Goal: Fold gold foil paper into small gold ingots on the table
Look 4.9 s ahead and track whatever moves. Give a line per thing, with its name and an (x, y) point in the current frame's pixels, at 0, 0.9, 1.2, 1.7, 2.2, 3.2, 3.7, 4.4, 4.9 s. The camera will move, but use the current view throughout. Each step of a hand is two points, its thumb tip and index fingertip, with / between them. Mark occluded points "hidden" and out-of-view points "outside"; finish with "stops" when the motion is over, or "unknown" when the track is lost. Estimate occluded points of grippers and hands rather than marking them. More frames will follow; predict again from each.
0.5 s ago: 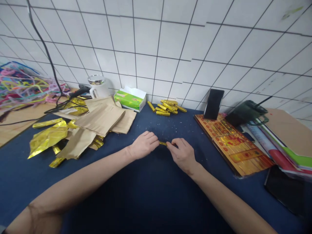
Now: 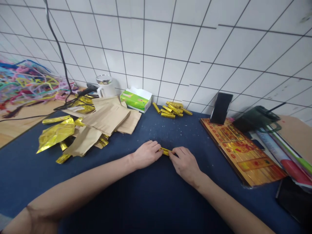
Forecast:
left hand: (161, 154)/(161, 153) (165, 174)/(165, 155) (169, 177)/(166, 153) (170, 185)/(166, 157) (171, 196)/(168, 163) (161, 160)/(161, 155) (176, 198)/(172, 166) (164, 159)/(167, 154) (166, 157)/(168, 154)
right hand: (172, 156)/(168, 155) (169, 171)/(168, 157) (170, 171)/(168, 156) (174, 166)/(171, 153) (167, 172)/(167, 154) (172, 177)/(170, 160) (174, 175)/(171, 160) (173, 174)/(171, 159) (175, 165)/(171, 159)

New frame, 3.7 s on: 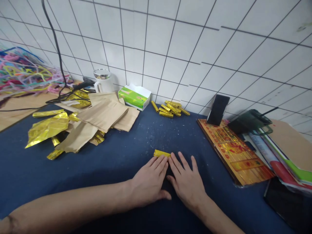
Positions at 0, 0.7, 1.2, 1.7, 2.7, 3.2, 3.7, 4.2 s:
folded gold foil strip: (162, 154) (163, 156) (164, 156) (169, 157) (168, 161) (166, 163) (166, 150) (165, 153)
left hand: (172, 197)/(168, 164) (161, 158)/(165, 152) (164, 156)/(165, 152) (167, 156)/(168, 156) (163, 154)/(163, 159) (163, 154)/(163, 159) (168, 148)/(162, 148) (164, 144)/(159, 148)
right hand: (170, 174)/(167, 159) (169, 173)/(167, 158) (172, 163)/(168, 157) (178, 161)/(172, 159) (174, 161)/(172, 168) (169, 163)/(168, 170) (171, 155)/(168, 159) (170, 154)/(167, 159)

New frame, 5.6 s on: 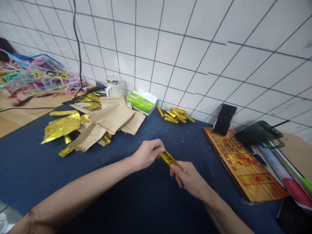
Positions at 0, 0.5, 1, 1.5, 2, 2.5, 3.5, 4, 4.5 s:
folded gold foil strip: (170, 160) (168, 155) (169, 161) (168, 161) (165, 167) (164, 161) (168, 169) (173, 169) (168, 174)
left hand: (164, 148)/(162, 154) (166, 143)/(165, 150) (163, 150)/(167, 152) (164, 150)/(163, 156) (165, 155)/(162, 161) (162, 147)/(158, 152) (168, 155)/(163, 161) (171, 157)/(171, 157) (169, 162)/(167, 166)
right hand: (171, 164)/(172, 176) (178, 158)/(174, 151) (172, 160)/(169, 155) (168, 165)/(170, 173) (166, 165)/(165, 179) (168, 165)/(170, 181) (171, 163)/(164, 177) (170, 162)/(172, 170) (167, 165)/(168, 174)

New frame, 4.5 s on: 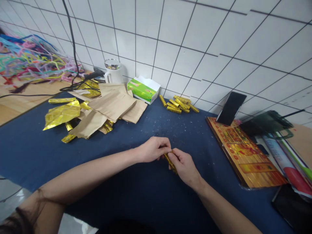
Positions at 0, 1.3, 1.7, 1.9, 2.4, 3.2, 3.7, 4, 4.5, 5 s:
folded gold foil strip: (170, 161) (170, 144) (169, 147) (169, 148) (170, 148) (171, 148) (169, 147) (169, 148) (170, 147) (169, 154)
left hand: (171, 150)/(169, 153) (166, 134)/(163, 137) (163, 142)/(161, 144) (164, 142)/(162, 143) (164, 145)/(165, 143) (169, 168)/(170, 152) (169, 168)/(169, 153) (167, 165)/(168, 152) (164, 153)/(166, 150) (162, 146)/(163, 147)
right hand: (169, 153)/(169, 161) (177, 147)/(173, 151) (178, 148)/(175, 151) (178, 149)/(175, 147) (179, 154)/(172, 150) (186, 164)/(176, 154) (173, 169)/(170, 157) (177, 165)/(171, 156) (177, 154)/(173, 152) (177, 153)/(174, 154)

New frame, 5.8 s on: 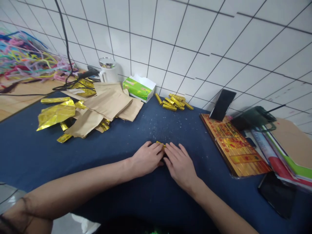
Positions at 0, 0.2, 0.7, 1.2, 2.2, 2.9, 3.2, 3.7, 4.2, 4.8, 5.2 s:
folded gold foil strip: (162, 144) (162, 145) (165, 148) (165, 147) (164, 149) stops
left hand: (163, 162)/(165, 152) (162, 163)/(165, 151) (160, 158)/(163, 148) (160, 146)/(162, 147) (163, 162)/(166, 153) (161, 164)/(165, 151) (161, 165)/(165, 151) (161, 169)/(164, 151) (162, 177)/(161, 151) (163, 186)/(164, 153) (161, 177)/(160, 153)
right hand: (167, 156)/(164, 148) (162, 166)/(163, 150) (173, 158)/(168, 152) (175, 150)/(169, 148) (170, 149)/(169, 146) (172, 162)/(165, 153) (174, 165)/(167, 155) (160, 174)/(162, 153) (166, 173)/(166, 155) stops

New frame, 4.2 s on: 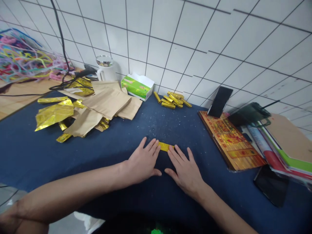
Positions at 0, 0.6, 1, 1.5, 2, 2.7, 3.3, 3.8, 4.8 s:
left hand: (163, 173)/(162, 148) (164, 182)/(165, 150) (162, 173)/(161, 150) (160, 144)/(160, 144) (160, 146)/(158, 144) (162, 147)/(160, 148) (161, 148)/(162, 143) (160, 149)/(158, 150) (159, 146)/(157, 148)
right hand: (167, 169)/(166, 152) (167, 169)/(167, 152) (167, 168)/(167, 152) (171, 150)/(167, 148) (173, 148)/(170, 146) (175, 149)/(172, 149) (173, 149)/(171, 147) (174, 145)/(171, 146) (173, 151)/(170, 151)

